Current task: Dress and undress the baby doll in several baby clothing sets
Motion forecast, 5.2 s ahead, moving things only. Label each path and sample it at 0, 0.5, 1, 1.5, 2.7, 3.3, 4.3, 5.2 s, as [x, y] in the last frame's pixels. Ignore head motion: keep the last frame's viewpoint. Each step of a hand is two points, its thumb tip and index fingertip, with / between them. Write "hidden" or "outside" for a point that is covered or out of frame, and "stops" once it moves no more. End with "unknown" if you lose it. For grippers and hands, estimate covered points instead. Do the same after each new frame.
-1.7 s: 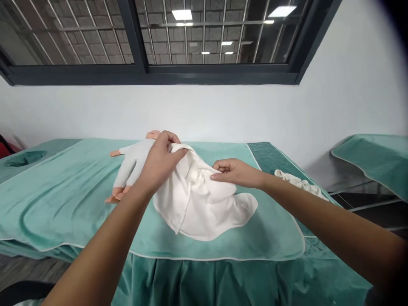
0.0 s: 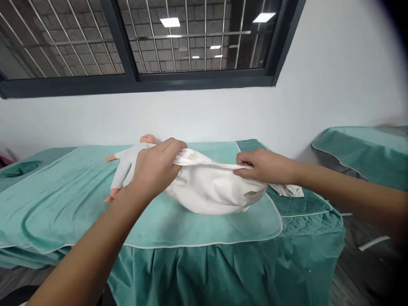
white long-sleeved baby wrap shirt: [214, 185] [194, 167] [215, 190] [210, 185] [210, 174] stops
left hand: [172, 158]/[182, 151] [140, 136]/[156, 122] [176, 172]/[173, 174] [178, 167]/[172, 170] [200, 160]/[194, 152] [199, 160]/[194, 153] [200, 161]/[195, 158] [200, 162]/[196, 159]
right hand: [237, 171]/[246, 171] [246, 143]/[251, 146] [261, 161]/[252, 157] unknown

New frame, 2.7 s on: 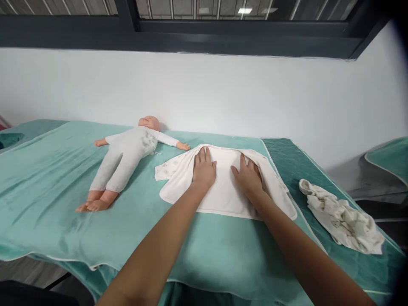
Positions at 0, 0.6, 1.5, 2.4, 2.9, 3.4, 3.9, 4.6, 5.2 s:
white long-sleeved baby wrap shirt: [225, 183] [223, 182] [223, 183] [222, 184] [217, 183] [216, 185] [216, 184] [215, 183] [223, 186]
left hand: [215, 162]/[207, 149] [213, 162]/[207, 150] [214, 163]/[207, 156] [213, 163]/[207, 157] [186, 180]/[189, 172] [165, 170]/[164, 164] [154, 160]/[160, 156] [171, 167]/[170, 173] [213, 196]/[217, 191]
right hand: [234, 167]/[242, 154] [231, 165]/[240, 153] [232, 165]/[237, 157] [233, 168]/[231, 168] [230, 169]/[228, 164] [231, 170]/[228, 165] [233, 170]/[228, 165] [235, 169]/[229, 164] [233, 171]/[228, 168]

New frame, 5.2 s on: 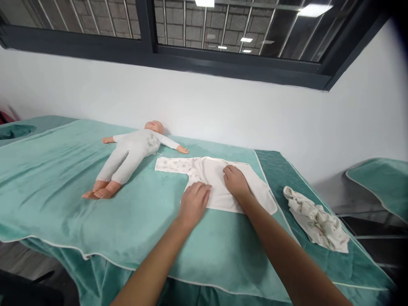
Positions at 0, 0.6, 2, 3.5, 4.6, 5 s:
white long-sleeved baby wrap shirt: [217, 184] [224, 188] [221, 183] [211, 189] stops
left hand: [207, 192]/[211, 189] [219, 203]/[216, 197] [220, 196]/[223, 193] [186, 192]/[190, 190] [186, 161]/[183, 164] [187, 160]/[185, 160]
right hand: [227, 174]/[223, 171] [204, 166]/[209, 171] [209, 164]/[202, 159] [194, 169]/[192, 163] [196, 169]/[196, 163] [201, 164]/[199, 159]

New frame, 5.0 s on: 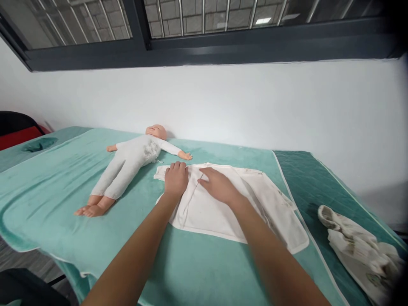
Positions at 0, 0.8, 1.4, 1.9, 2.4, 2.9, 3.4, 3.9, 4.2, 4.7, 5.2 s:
white long-sleeved baby wrap shirt: [218, 207] [228, 200] [226, 200] [226, 200] [226, 200] [227, 199] [225, 200] [223, 198] [223, 199] [222, 199] [218, 202]
right hand: [201, 176]/[199, 168] [287, 178]/[291, 183] [292, 175]/[298, 174] [291, 180]/[297, 185] [299, 179]/[298, 174] [266, 179]/[266, 170] [254, 177]/[251, 172] [260, 172]/[261, 171] [250, 181]/[247, 170] [247, 185]/[245, 173] [216, 171]/[211, 164]

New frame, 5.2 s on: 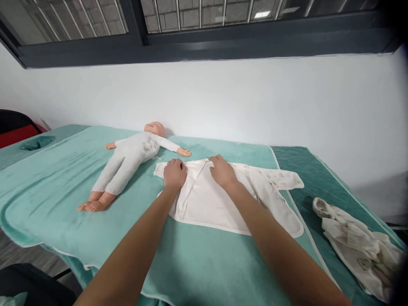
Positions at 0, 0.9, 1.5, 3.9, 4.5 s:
baby doll with white cloth body: [135, 150] [135, 150] [135, 150] [145, 156] [232, 177]
left hand: [182, 165]/[183, 166] [182, 165]/[183, 167] [182, 165]/[184, 166] [127, 153]/[134, 163] [222, 179]/[225, 175]
right hand: [214, 167]/[210, 161] [209, 158]/[207, 158] [207, 172]/[208, 165] [148, 130]/[164, 126] [235, 141]/[251, 135]

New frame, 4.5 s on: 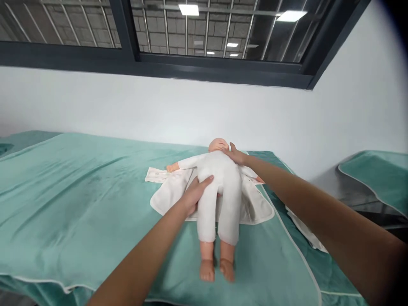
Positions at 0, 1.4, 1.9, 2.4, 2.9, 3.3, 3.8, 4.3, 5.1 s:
baby doll with white cloth body: [219, 177] [225, 176] [225, 174] [223, 177] [221, 179] [220, 176] [208, 179] [208, 178] [211, 184]
white long-sleeved baby wrap shirt: [190, 187] [192, 200] [191, 198] [191, 197] [192, 195] [194, 193] [243, 200] [200, 169] [200, 169]
left hand: [213, 176]/[214, 175] [175, 176]/[176, 174] [177, 171]/[176, 173] [184, 175]/[187, 177] [177, 180]/[175, 178] [187, 169]/[186, 170] [200, 156]/[199, 158] [232, 173]/[238, 173] [227, 156]/[230, 154]
right hand: [220, 147]/[232, 142] [183, 171]/[187, 170] [184, 175]/[189, 170] [188, 169]/[185, 162] [245, 162]/[246, 160] [241, 159]/[235, 156] [230, 165]/[225, 160] [228, 170]/[223, 161] [223, 171]/[220, 160]

